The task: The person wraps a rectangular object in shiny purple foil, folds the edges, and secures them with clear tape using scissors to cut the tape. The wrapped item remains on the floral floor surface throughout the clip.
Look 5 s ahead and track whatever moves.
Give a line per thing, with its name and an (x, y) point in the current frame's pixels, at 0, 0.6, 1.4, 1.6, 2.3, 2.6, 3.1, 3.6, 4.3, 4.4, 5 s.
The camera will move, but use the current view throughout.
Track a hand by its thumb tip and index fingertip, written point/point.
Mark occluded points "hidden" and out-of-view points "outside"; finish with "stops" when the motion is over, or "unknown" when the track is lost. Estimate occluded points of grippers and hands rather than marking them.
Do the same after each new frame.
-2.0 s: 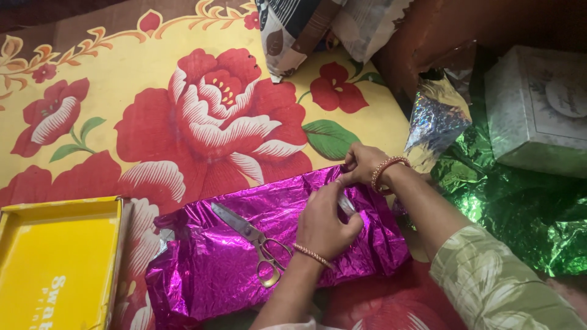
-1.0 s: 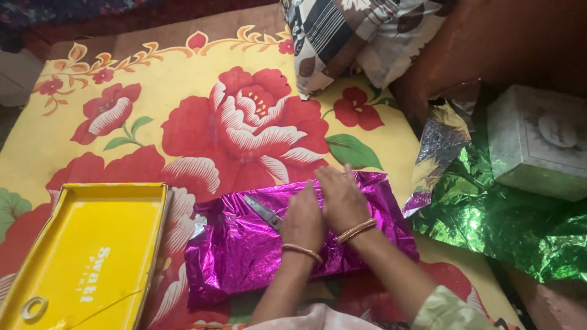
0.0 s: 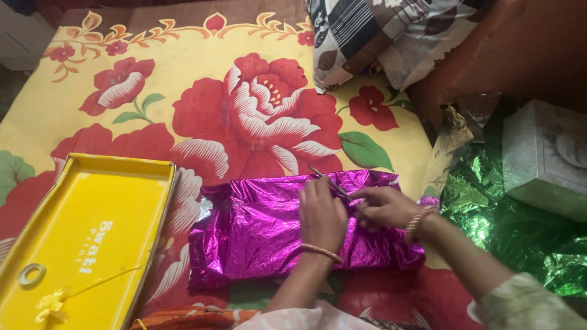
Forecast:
metal scissors with brass handles: (343, 194) (413, 209) (423, 214) (424, 215) (421, 218) (422, 216) (419, 214) (413, 216) (373, 214) (357, 221) (323, 240)
small roll of clear tape: (372, 203) (372, 203) (373, 203) (371, 203) (368, 206) (366, 206) (359, 204) (358, 203) (335, 184) (330, 181) (328, 188)
left hand: (335, 200)/(326, 179) (391, 217)/(371, 188) (382, 205)/(366, 192) (378, 207)/(364, 193) (373, 208)/(358, 193) (371, 209)/(359, 193) (353, 204)/(355, 192) (353, 204)/(355, 193) (332, 180)/(332, 178) (332, 181)/(327, 176) (336, 190)/(320, 181)
right hand: (362, 211)/(351, 200) (421, 219)/(414, 216) (437, 214)/(432, 223) (443, 215)/(433, 224) (439, 218)/(432, 229) (440, 216)/(433, 226) (439, 215)/(433, 226) (432, 219)/(425, 227) (380, 238)/(382, 227) (360, 241)/(363, 223) (342, 226)/(359, 185)

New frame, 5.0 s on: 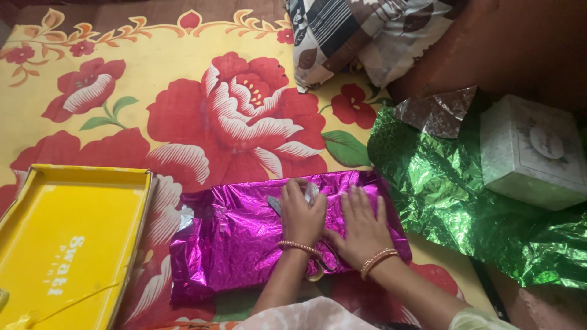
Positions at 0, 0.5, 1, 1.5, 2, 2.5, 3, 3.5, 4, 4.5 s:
small roll of clear tape: (311, 192) (290, 209) (287, 226) (292, 242) (296, 231) (324, 230) (359, 229) (351, 219) (349, 231) (353, 232)
left hand: (319, 194)/(303, 185) (300, 222)/(282, 190) (295, 242)/(277, 197) (287, 233)/(286, 230) (284, 217)/(283, 219) (314, 216)/(308, 213) (352, 223)/(350, 214) (336, 203)/(327, 201) (345, 205)/(330, 193) (349, 216)/(335, 196)
right hand: (326, 230)/(342, 188) (327, 234)/(346, 192) (296, 227)/(297, 208) (289, 261)/(292, 239) (293, 250)/(299, 218) (321, 255)/(320, 213) (351, 249)/(354, 204) (351, 244)/(351, 202) (351, 243)/(345, 209) (352, 246)/(348, 208)

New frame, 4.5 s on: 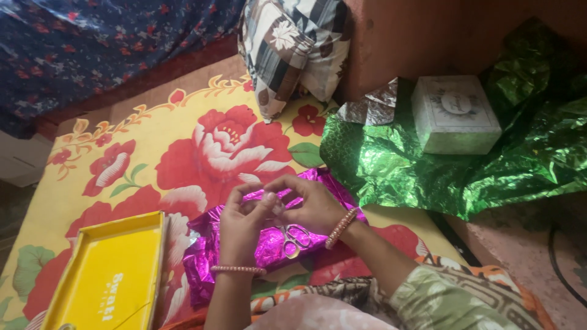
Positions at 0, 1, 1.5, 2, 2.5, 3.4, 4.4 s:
small roll of clear tape: (276, 206) (270, 220) (273, 221) (265, 216) (266, 234) (262, 245) (275, 256)
left hand: (269, 195)/(263, 187) (264, 221)/(265, 212) (262, 219)/(262, 214) (254, 218)/(257, 213) (253, 219)/(263, 218) (251, 241)/(257, 236) (265, 259)/(265, 251)
right hand: (272, 213)/(268, 191) (276, 209)/(272, 209) (282, 215)/(273, 217) (282, 213)/(268, 206) (274, 221)/(273, 219) (267, 228)/(264, 226) (290, 242)/(288, 238)

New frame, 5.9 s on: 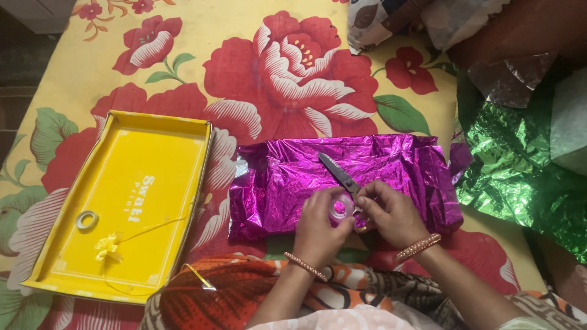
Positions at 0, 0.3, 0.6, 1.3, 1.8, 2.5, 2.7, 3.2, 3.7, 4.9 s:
box wrapped in purple foil: (345, 183) (345, 183) (345, 183) (345, 183) (345, 183) (321, 171) (315, 168) (319, 166) (323, 167) (344, 137)
small roll of clear tape: (340, 207) (329, 209) (324, 215) (310, 113) stops
left hand: (352, 219)/(339, 191) (340, 219)/(324, 195) (333, 222)/(317, 199) (315, 195)/(287, 172) (321, 197)/(307, 176) (320, 202)/(326, 190) (308, 197)/(314, 181) (361, 223)/(350, 201) (354, 228)/(357, 208) (333, 233)/(340, 220)
right hand: (360, 201)/(359, 200) (360, 208)/(359, 195) (355, 220)/(354, 201) (360, 212)/(357, 194) (368, 207)/(363, 186) (353, 157)/(360, 127) (352, 156)/(362, 127) (354, 163)/(374, 143) (356, 164)/(378, 145) (362, 223)/(352, 216)

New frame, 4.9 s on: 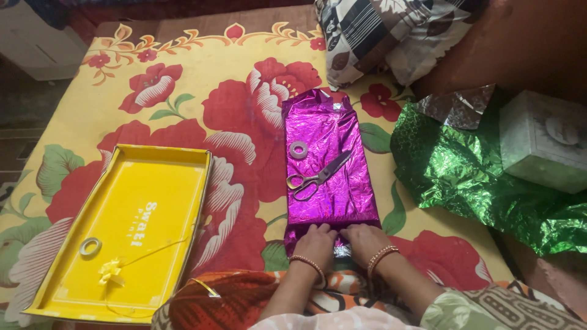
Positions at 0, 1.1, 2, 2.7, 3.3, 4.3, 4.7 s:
left hand: (327, 250)/(333, 237) (326, 237)/(333, 217) (332, 238)/(340, 218) (323, 235)/(325, 228) (351, 238)/(358, 218) (353, 235)/(351, 217) (357, 246)/(360, 222)
right hand: (353, 238)/(343, 234) (362, 249)/(346, 221) (353, 233)/(347, 221) (370, 230)/(370, 215) (373, 225)/(378, 222) (365, 232)/(373, 233) (369, 221)/(369, 226)

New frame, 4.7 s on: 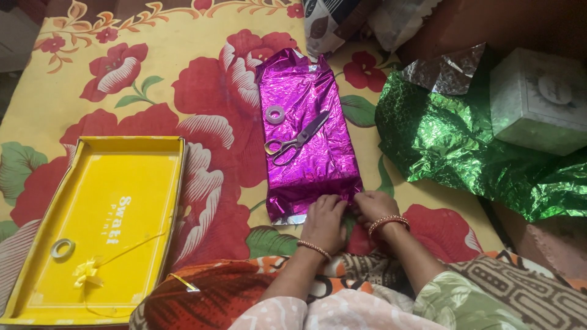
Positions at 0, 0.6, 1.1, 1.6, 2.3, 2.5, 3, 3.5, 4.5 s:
left hand: (343, 223)/(345, 198) (343, 226)/(348, 204) (345, 220)/(341, 195) (318, 201)/(318, 192) (282, 201)/(265, 198) (281, 204)/(270, 201) (273, 215)/(268, 212) (274, 212)/(270, 213) (280, 202)/(272, 201)
right hand: (356, 196)/(357, 202) (357, 201)/(366, 195) (348, 202)/(351, 191) (356, 184)/(367, 178) (348, 196)/(367, 175) (340, 196)/(357, 174) (304, 213)/(287, 200) (301, 221)/(284, 212) (292, 225)/(284, 210)

